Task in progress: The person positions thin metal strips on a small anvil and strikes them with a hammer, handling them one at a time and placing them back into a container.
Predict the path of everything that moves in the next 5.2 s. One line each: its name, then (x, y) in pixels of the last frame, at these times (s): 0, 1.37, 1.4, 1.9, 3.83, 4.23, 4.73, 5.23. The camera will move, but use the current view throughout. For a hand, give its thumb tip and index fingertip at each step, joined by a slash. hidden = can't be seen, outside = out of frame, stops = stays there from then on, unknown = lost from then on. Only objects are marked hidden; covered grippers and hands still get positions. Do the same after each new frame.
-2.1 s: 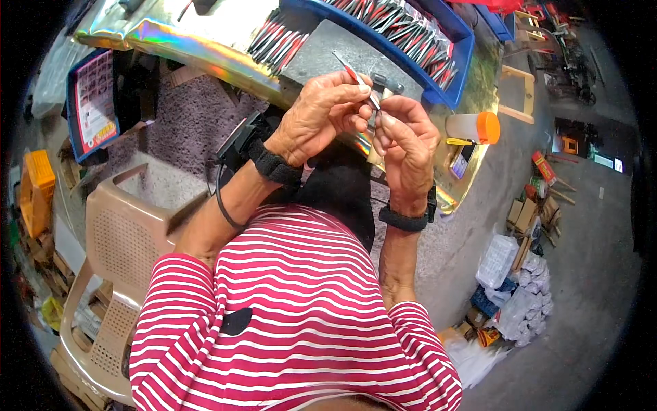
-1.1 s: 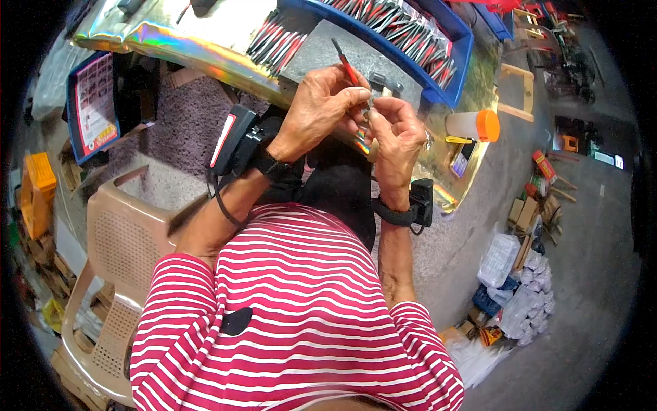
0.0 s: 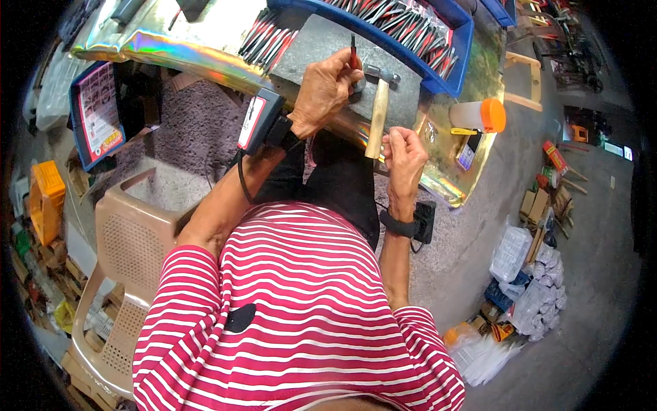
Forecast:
wooden-handled hammer: (379, 110) (382, 109) (382, 109) (472, 106) (393, 109) (386, 106) stops
red and black metal strip tool: (354, 60) (373, 73) (374, 73) (380, 79) hidden hidden hidden hidden
left hand: (361, 71)/(357, 68) (364, 85)/(367, 76) (365, 85)/(368, 76) (365, 91)/(370, 79) outside outside (221, 53)/(220, 43) (237, 53)/(237, 44)
right hand: (393, 131)/(389, 131) (382, 124)/(372, 120) (383, 124)/(373, 119) (467, 138)/(463, 135) (389, 127)/(394, 142) (432, 139)/(427, 139) (429, 129)/(426, 130) (429, 129)/(433, 134)

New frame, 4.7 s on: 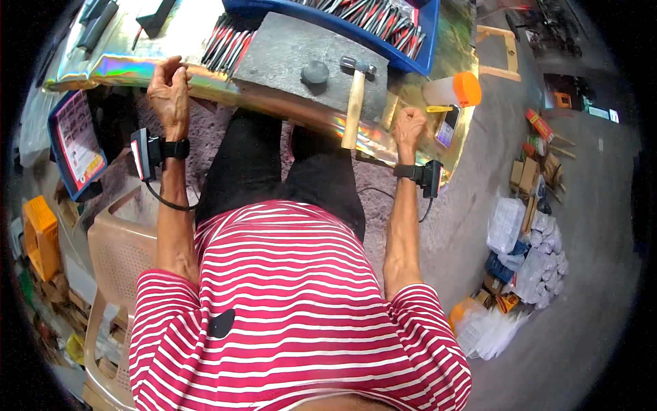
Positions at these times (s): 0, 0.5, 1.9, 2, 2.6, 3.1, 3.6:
red and black metal strip tool: hidden hidden (207, 41) (203, 38) (279, 64) (293, 79) (293, 79)
left hand: (184, 65)/(182, 55) (199, 62)/(199, 53) (208, 47)/(202, 37) (204, 49)/(203, 37) (294, 74)/(300, 67) (305, 89)/(314, 82) (304, 89)/(313, 81)
right hand: (405, 111)/(402, 112) (405, 111)/(409, 115) (411, 115)/(410, 117) (411, 113)/(411, 116) (350, 96)/(344, 85) (337, 108)/(332, 95) (330, 111)/(330, 98)

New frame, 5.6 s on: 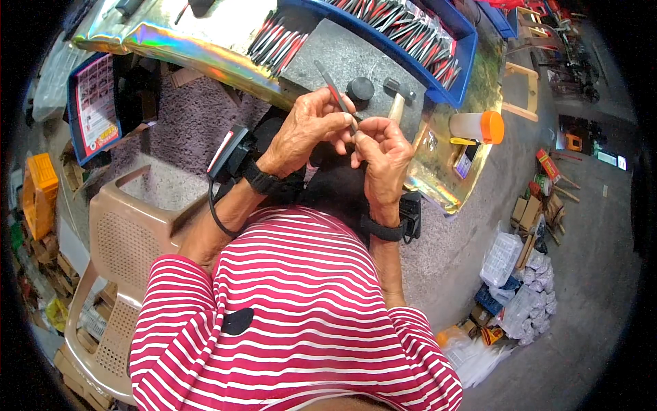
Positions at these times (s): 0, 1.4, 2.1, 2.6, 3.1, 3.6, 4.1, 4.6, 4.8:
wooden-handled hammer: (395, 112) (395, 112) (395, 112) (395, 112) (395, 112) (395, 112) (395, 112) (395, 112) (395, 127)
red and black metal strip tool: (338, 98) (330, 104) (335, 108) (331, 100) (338, 87) (361, 69) (364, 67) (376, 78) (379, 83)
right hand: (360, 132)/(363, 126) (349, 134)/(350, 128) (355, 133)/(356, 127) (357, 134)/(359, 127) (364, 121)/(367, 118) (378, 108)/(380, 103) (405, 137)/(406, 133) (404, 138)/(408, 137) (388, 136)/(401, 137)

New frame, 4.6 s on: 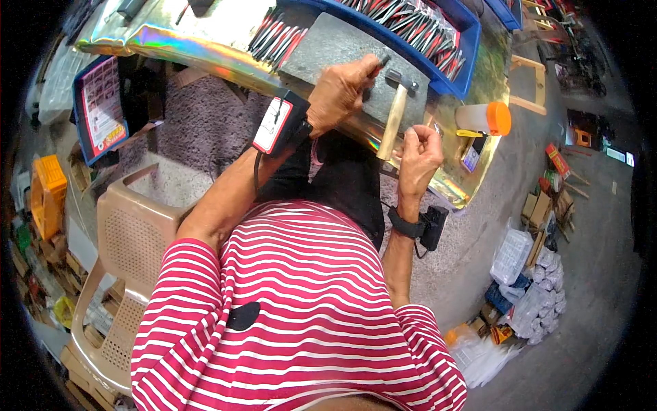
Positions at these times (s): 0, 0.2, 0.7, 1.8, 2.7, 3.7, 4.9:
wooden-handled hammer: (394, 116) (394, 115) (403, 123) (459, 125) (399, 104) (386, 111) (390, 105)
red and black metal strip tool: (376, 69) (380, 74) (385, 78) (391, 81) outside hidden hidden
left hand: (364, 82)/(371, 70) (366, 84)/(375, 74) (374, 87)/(378, 78) (374, 88)/(381, 79) (354, 6)/outside outside (258, 32)/(253, 27)
right hand: (408, 130)/(412, 129) (391, 128)/(405, 129) (406, 128)/(398, 129) (453, 139)/(464, 128) (394, 116)/(397, 126) (393, 124)/(403, 127) (437, 148)/(435, 146)

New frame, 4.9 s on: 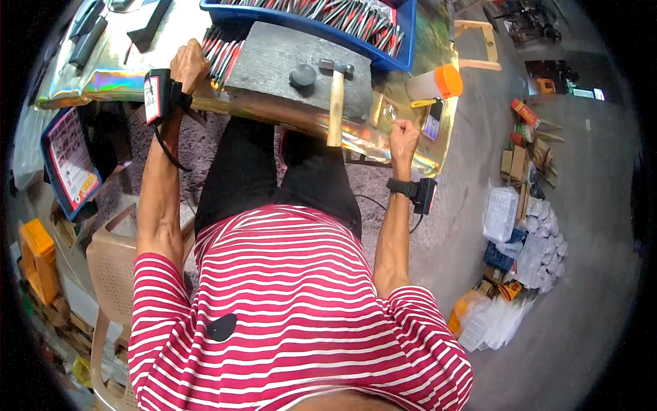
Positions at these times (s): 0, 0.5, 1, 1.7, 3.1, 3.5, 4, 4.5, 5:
red and black metal strip tool: hidden hidden hidden (217, 42) (275, 76) (269, 82) stops
left hand: (200, 54)/(195, 51) (199, 60)/(196, 56) (193, 65)/(193, 52) (222, 52)/(222, 39) (289, 75)/(295, 73) (291, 80)/(296, 79) (294, 79)/(292, 80) (296, 79)/(298, 79) (293, 84)/(295, 86)
right hand: (395, 125)/(393, 123) (389, 118)/(390, 118) (383, 115)/(391, 114) (401, 101)/(398, 103) (319, 81)/(318, 85) (315, 86)/(318, 89) (312, 91)/(315, 93) (317, 91)/(317, 92) (311, 96)/(311, 96)

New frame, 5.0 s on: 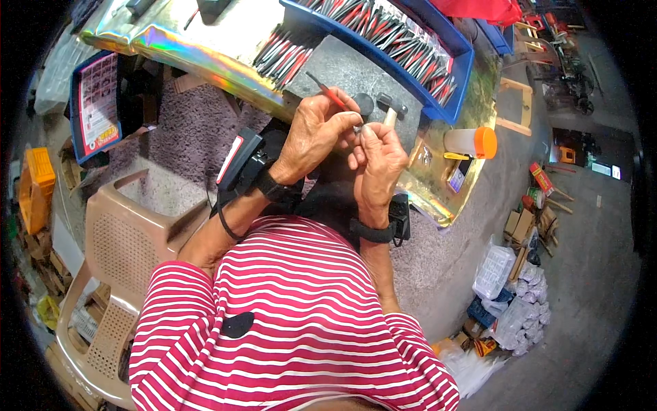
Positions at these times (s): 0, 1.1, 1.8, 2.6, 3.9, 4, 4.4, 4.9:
red and black metal strip tool: (335, 99) (329, 101) (323, 99) (322, 102) (350, 86) (353, 84) stops
left hand: (356, 113)/(357, 114) (344, 120)/(347, 114) (343, 120)/(344, 112) (339, 115)/(339, 114) (358, 101)/(358, 100) (363, 98)/(363, 95) stops
right hand: (368, 128)/(366, 128) (353, 134)/(352, 133) (350, 133)/(346, 134) (342, 133)/(338, 134) (368, 124)/(362, 114) (372, 127)/(366, 117) (398, 155)/(394, 146) (395, 160)/(392, 152)

